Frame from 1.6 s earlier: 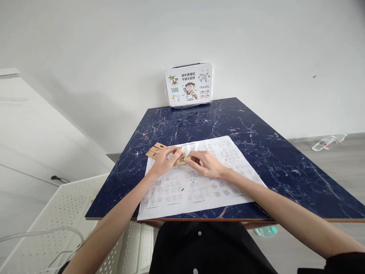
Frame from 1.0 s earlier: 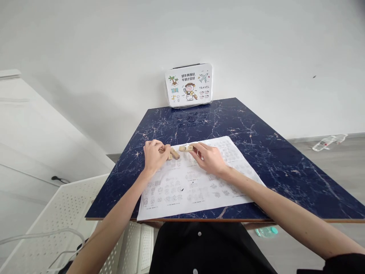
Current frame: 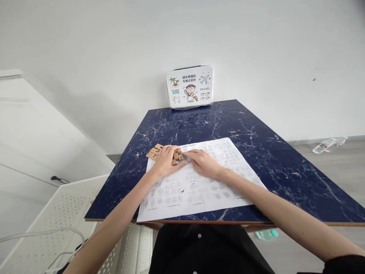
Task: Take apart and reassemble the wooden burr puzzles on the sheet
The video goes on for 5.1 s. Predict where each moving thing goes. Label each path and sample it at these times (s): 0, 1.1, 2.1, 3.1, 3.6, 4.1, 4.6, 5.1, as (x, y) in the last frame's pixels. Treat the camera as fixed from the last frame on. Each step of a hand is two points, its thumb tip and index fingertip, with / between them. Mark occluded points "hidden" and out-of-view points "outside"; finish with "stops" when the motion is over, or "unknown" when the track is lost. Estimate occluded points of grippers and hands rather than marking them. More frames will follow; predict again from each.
slotted flat wooden puzzle plank: (156, 151) (156, 151) (156, 151) (156, 151) (154, 152) (156, 153) (156, 153) (151, 159)
slotted flat wooden puzzle plank: (160, 147) (160, 147) (160, 147) (160, 147) (159, 148) (159, 148) (159, 150) (153, 154)
bunch of pale notched wooden puzzle blocks: (177, 156) (171, 158) (165, 156) stops
left hand: (186, 163)/(181, 150) (176, 160)/(180, 154) (164, 162)/(166, 164) (148, 157)/(146, 161) (155, 157)/(157, 150) (156, 157)/(160, 148) (158, 154)/(162, 148) (153, 159)/(152, 155)
right hand: (192, 160)/(181, 154) (191, 162)/(181, 157) (206, 160)/(205, 166) (204, 164)/(202, 169) stops

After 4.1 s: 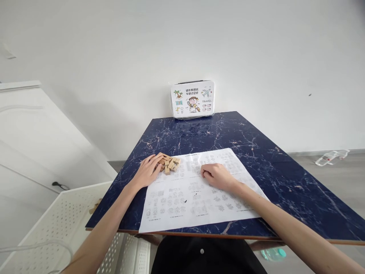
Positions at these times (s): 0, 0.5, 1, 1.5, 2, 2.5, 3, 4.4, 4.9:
slotted flat wooden puzzle plank: (160, 161) (160, 161) (156, 167) (152, 189) (185, 194) (195, 186) (194, 181) (181, 154) (195, 176)
slotted flat wooden puzzle plank: (164, 156) (164, 158) (158, 162) (156, 182) (190, 186) (201, 179) (195, 174) (196, 171) (199, 170)
slotted flat wooden puzzle plank: hidden hidden hidden (155, 198) (186, 204) (196, 193) (192, 186) stops
left hand: (161, 165)/(164, 156) (162, 162)/(166, 156) (157, 167)/(156, 162) (155, 189)/(154, 181) (190, 195)/(190, 185) (199, 182)/(201, 176) (186, 171)/(186, 175) (177, 158)/(181, 155) (190, 176)/(190, 177)
right hand: (207, 173)/(205, 179) (207, 173)/(205, 179) (207, 173)/(205, 179) (208, 173)/(204, 179) (207, 173)/(204, 179) (208, 170)/(205, 176) (200, 173)/(203, 172) (199, 170)/(200, 169) (203, 174)/(201, 170)

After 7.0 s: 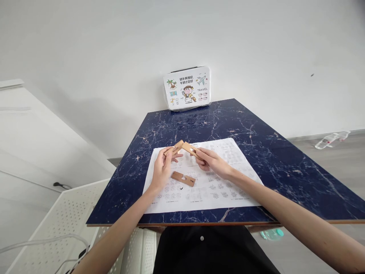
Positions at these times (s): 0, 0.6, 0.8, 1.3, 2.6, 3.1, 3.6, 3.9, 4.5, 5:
slotted flat wooden puzzle plank: (175, 148) (183, 152) (187, 159) (190, 168) stops
slotted flat wooden puzzle plank: (190, 149) (193, 144) (194, 143) (195, 142) (193, 145) (191, 151) (191, 151) (198, 141) (190, 147) (188, 149)
slotted flat wooden puzzle plank: (184, 179) (184, 179) (184, 179) (184, 179) (178, 168) (176, 162) (182, 159) (183, 151) (183, 155) (182, 158)
left hand: (172, 151)/(174, 148) (178, 153)/(181, 151) (181, 158)/(184, 154) (186, 165)/(188, 159) (175, 153)/(177, 163) (168, 151)/(169, 163) (174, 153)/(177, 157) (182, 157)/(183, 155) (182, 159)/(185, 156) (184, 161)/(187, 163)
right hand: (195, 150)/(197, 159) (197, 148)/(195, 156) (198, 147)/(191, 150) (199, 146)/(194, 151) (197, 148)/(194, 154) (197, 156)/(189, 162) (195, 156)/(189, 161) (201, 145)/(197, 151) (196, 154)/(188, 144) (196, 160)/(187, 145)

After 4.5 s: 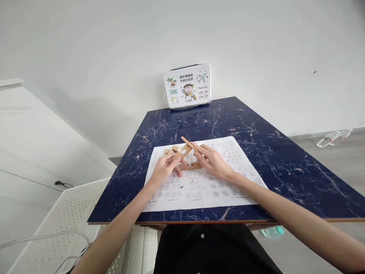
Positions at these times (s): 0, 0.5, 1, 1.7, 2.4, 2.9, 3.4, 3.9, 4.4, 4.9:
slotted flat wooden puzzle plank: (191, 166) (191, 166) (191, 166) (191, 166) (191, 166) (190, 166) (194, 147) (190, 158) (189, 159) (185, 166)
slotted flat wooden puzzle plank: (190, 145) (188, 147) (189, 150) (182, 155) (181, 153) (179, 154) (179, 160) (179, 166) (178, 165) (181, 161)
slotted flat wooden puzzle plank: (182, 153) (182, 156) (183, 157) (187, 153) (182, 147) (185, 150) (185, 165) (186, 174) stops
left hand: (183, 157)/(185, 155) (184, 159)/(187, 162) (185, 160)/(186, 167) (186, 160)/(187, 168) (181, 157)/(186, 160) (178, 155)/(177, 160) (178, 155)/(179, 159) (181, 159)/(187, 160) (180, 160)/(183, 159) (182, 164)/(183, 164)
right hand: (196, 153)/(189, 142) (197, 158)/(187, 143) (196, 162)/(187, 147) (192, 166)/(181, 157) (192, 164)/(184, 153) (191, 168)/(195, 165) (200, 143)/(197, 150) (196, 154)/(194, 157) (196, 155)/(193, 156) (192, 162)/(190, 160)

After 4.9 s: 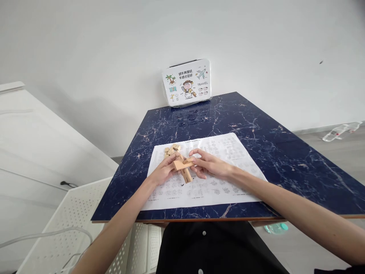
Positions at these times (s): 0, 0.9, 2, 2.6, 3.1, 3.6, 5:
slotted flat wooden puzzle plank: (184, 164) (181, 168) (213, 133) (231, 134) stops
slotted flat wooden puzzle plank: (180, 159) (183, 162) (215, 133) (231, 134) stops
slotted flat wooden puzzle plank: (186, 174) (185, 177) (214, 134) (231, 134) stops
left hand: (182, 162)/(183, 162) (182, 161)/(187, 157) (163, 144)/(166, 145) (165, 146)/(166, 153) (167, 146)/(166, 143) (183, 158)/(181, 145) (178, 163)/(175, 146)
right hand: (192, 160)/(190, 158) (189, 165)/(191, 165) (215, 133)/(220, 136) (204, 143)/(203, 142) (197, 155)/(195, 157) stops

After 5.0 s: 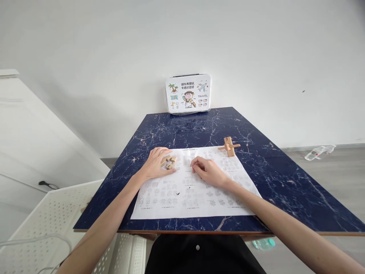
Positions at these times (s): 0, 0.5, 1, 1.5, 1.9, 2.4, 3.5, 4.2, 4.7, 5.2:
bunch of pale notched wooden puzzle blocks: (169, 162) (171, 163) (168, 161) (172, 164) (175, 165) (182, 169) (187, 168) (189, 161) stops
left hand: (175, 171)/(173, 153) (179, 170)/(180, 157) (175, 168)/(169, 152) (178, 176)/(178, 155) (179, 175)/(178, 155) (188, 181)/(186, 160) (186, 174)/(185, 156) (189, 172)/(187, 170) (184, 162)/(187, 160) (186, 165)/(184, 156)
right hand: (195, 167)/(192, 169) (195, 167)/(192, 169) (195, 167)/(192, 169) (195, 168)/(192, 169) (195, 167)/(192, 170) (191, 170)/(189, 164) (192, 184)/(183, 164) (185, 177)/(184, 158) (194, 158)/(191, 157) (190, 166)/(191, 155)

